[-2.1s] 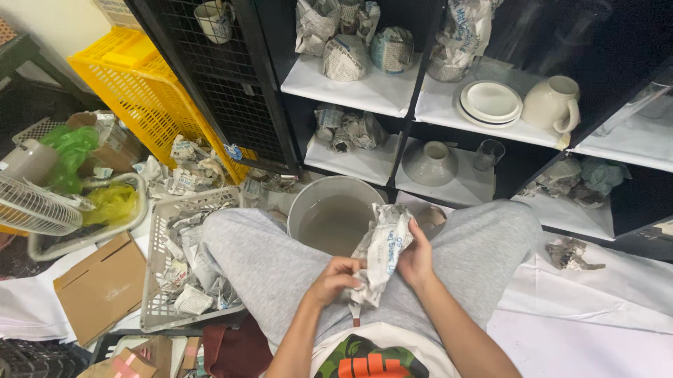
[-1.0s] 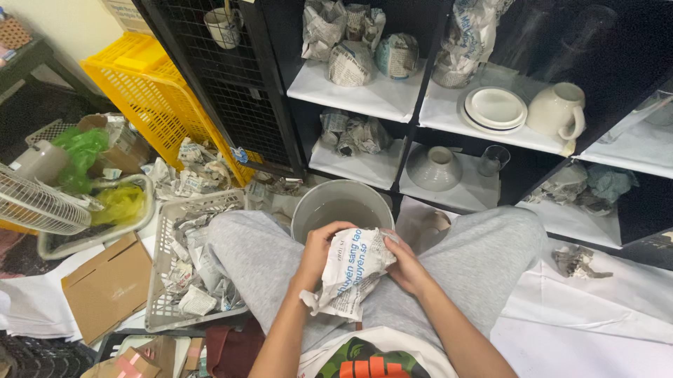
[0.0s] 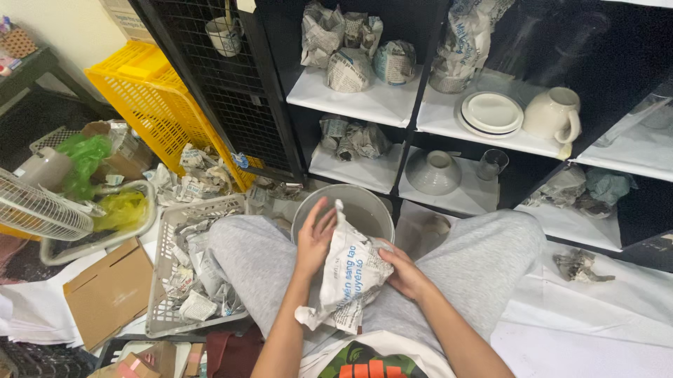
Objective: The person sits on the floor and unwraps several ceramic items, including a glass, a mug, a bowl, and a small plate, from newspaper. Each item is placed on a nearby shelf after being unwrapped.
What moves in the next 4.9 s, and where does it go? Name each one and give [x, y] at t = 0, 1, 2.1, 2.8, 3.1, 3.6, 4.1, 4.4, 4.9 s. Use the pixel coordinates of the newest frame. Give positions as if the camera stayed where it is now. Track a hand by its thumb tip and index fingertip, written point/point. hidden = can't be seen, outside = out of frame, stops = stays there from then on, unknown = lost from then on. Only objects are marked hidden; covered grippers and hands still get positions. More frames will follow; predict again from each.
small blue patterned cup: hidden hidden [340, 255] [349, 250] [366, 248] [416, 219] [466, 184] [471, 185] [476, 179]
large newspaper sheet with blue headlines: [348, 273] [344, 266] [391, 224] [387, 229] [376, 220] [377, 251] [389, 244] [385, 241] [387, 237]
left hand: [336, 230]/[324, 204] [353, 256]/[352, 248] [334, 253]/[341, 236] [343, 245]/[351, 234] [355, 243]/[363, 238] [370, 234]/[379, 238] [385, 261]/[387, 240] [380, 261]/[381, 242] [380, 261]/[382, 240]
right hand: [380, 249]/[368, 240] [365, 260]/[378, 229] [436, 223]/[420, 211] [413, 237]/[404, 227] [381, 258]/[381, 232] [407, 238]/[415, 210] [452, 191]/[479, 178] [462, 193]/[481, 172] [466, 194]/[476, 185]

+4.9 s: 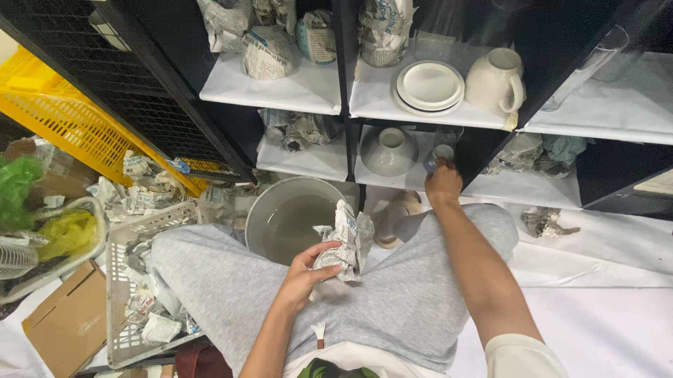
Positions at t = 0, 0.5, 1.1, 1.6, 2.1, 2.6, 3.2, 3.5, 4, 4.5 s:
large newspaper sheet with blue headlines: [345, 243] [327, 255] [307, 216] [311, 210] [301, 217] [313, 221] [327, 236] [319, 241] [321, 261] [316, 262]
left hand: [340, 271]/[340, 246] [309, 275]/[324, 236] [280, 231]/[281, 209] [288, 225]/[295, 223] [280, 222]/[285, 221] [286, 247]/[261, 202] [288, 253]/[285, 240] [285, 243]/[280, 231] [278, 272]/[275, 223] [293, 279]/[308, 257]
right hand: [431, 174]/[440, 163] [348, 250]/[335, 208] [337, 222]/[334, 214] [354, 199]/[359, 184] [336, 233]/[333, 195] [354, 230]/[354, 214] [366, 213]/[366, 204] [351, 241]/[355, 201] [359, 232]/[360, 199] [347, 232]/[337, 198]

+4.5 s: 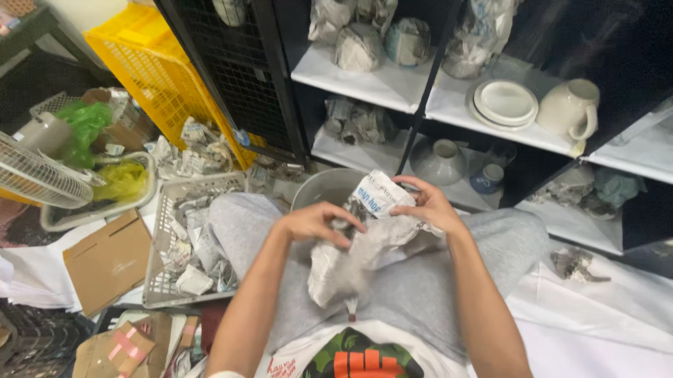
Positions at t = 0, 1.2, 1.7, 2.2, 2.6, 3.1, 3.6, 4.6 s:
large newspaper sheet with blue headlines: [363, 236] [363, 206] [363, 199] [378, 207] [373, 224] [369, 240] [382, 265] [362, 247]
left hand: [340, 247]/[356, 232] [360, 227]/[373, 192] [347, 227]/[350, 171] [341, 224]/[340, 204] [356, 227]/[348, 195] [351, 235]/[356, 220] [317, 274]/[355, 271] [355, 256]/[367, 208]
right hand: [397, 215]/[393, 183] [395, 215]/[387, 177] [392, 225]/[388, 209] [397, 230]/[396, 200] [403, 210]/[409, 200] [398, 244]/[396, 216] [419, 255]/[420, 253] [357, 266]/[363, 201]

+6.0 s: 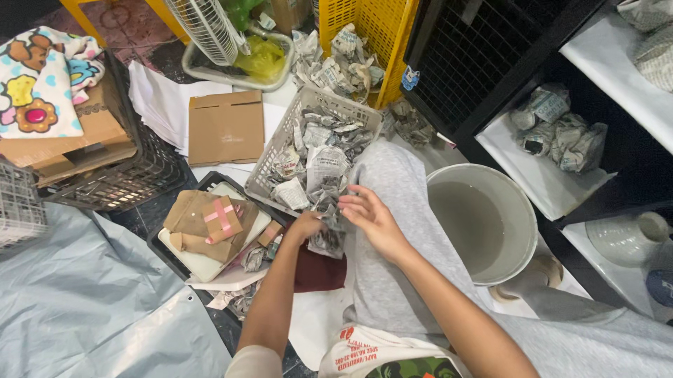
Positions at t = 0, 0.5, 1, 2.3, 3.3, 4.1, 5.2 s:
large newspaper sheet with blue headlines: [327, 231] [325, 200] [320, 192] hidden hidden hidden hidden
folded newspaper piece with blue lettering: [582, 147] [582, 147] [582, 147] [554, 146] [578, 158] [545, 183] [547, 205]
left hand: [327, 225]/[329, 216] [326, 214]/[327, 202] [327, 203]/[314, 187] [473, 239]/[481, 229] [516, 210]/[518, 196] [517, 189]/[515, 186] [529, 216]/[529, 206]
right hand: [349, 212]/[348, 188] [347, 214]/[346, 188] [368, 215]/[357, 195] [550, 127]/[570, 129] [563, 171]/[588, 161] [543, 192]/[530, 185] [545, 215]/[530, 208]

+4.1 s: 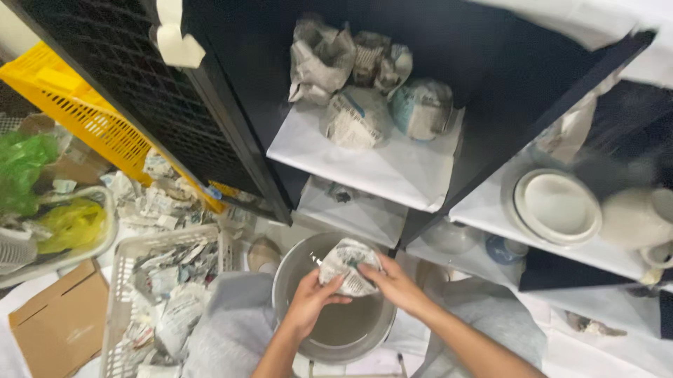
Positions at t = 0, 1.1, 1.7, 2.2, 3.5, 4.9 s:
folded newspaper piece with blue lettering: [350, 266] [356, 296] [346, 285] [350, 274] [355, 278] [361, 295]
left hand: [338, 275]/[342, 265] [355, 302]/[357, 283] [341, 290]/[341, 273] [339, 285]/[333, 265] [310, 268]/[321, 264] [357, 305]/[356, 283]
right hand: [361, 265]/[354, 256] [367, 294]/[358, 285] [353, 281]/[349, 274] [364, 277]/[364, 258] [373, 273]/[369, 257] [371, 295]/[383, 234]

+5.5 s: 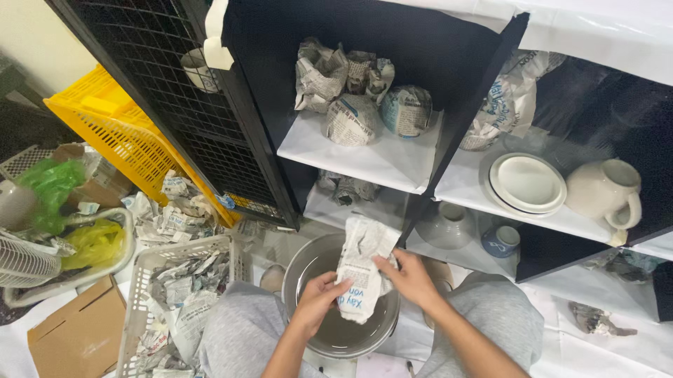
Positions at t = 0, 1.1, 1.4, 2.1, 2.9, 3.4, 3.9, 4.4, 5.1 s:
folded newspaper piece with blue lettering: [364, 268] [320, 228] [196, 256] stops
crumpled newspaper piece with green print: hidden [353, 281] [361, 283] [359, 274] [347, 274] [347, 291] [343, 314] [355, 314] [400, 327]
small white plate with blue rim: hidden hidden hidden hidden hidden [346, 278] [352, 278] [361, 274] [418, 277]
left hand: [348, 282]/[350, 279] [348, 282]/[350, 270] [357, 286]/[356, 271] [338, 268]/[344, 262] [333, 270]/[338, 256] [324, 268]/[328, 253] [336, 270]/[343, 259] [338, 282]/[339, 260] [372, 308]/[370, 302]
right hand: [376, 260]/[374, 257] [358, 296]/[358, 255] [362, 272]/[361, 262] [374, 264]/[376, 251] [374, 293]/[368, 283] [385, 308]/[373, 298] [368, 266]/[364, 250] [375, 262]/[379, 263] [438, 266]/[438, 268]

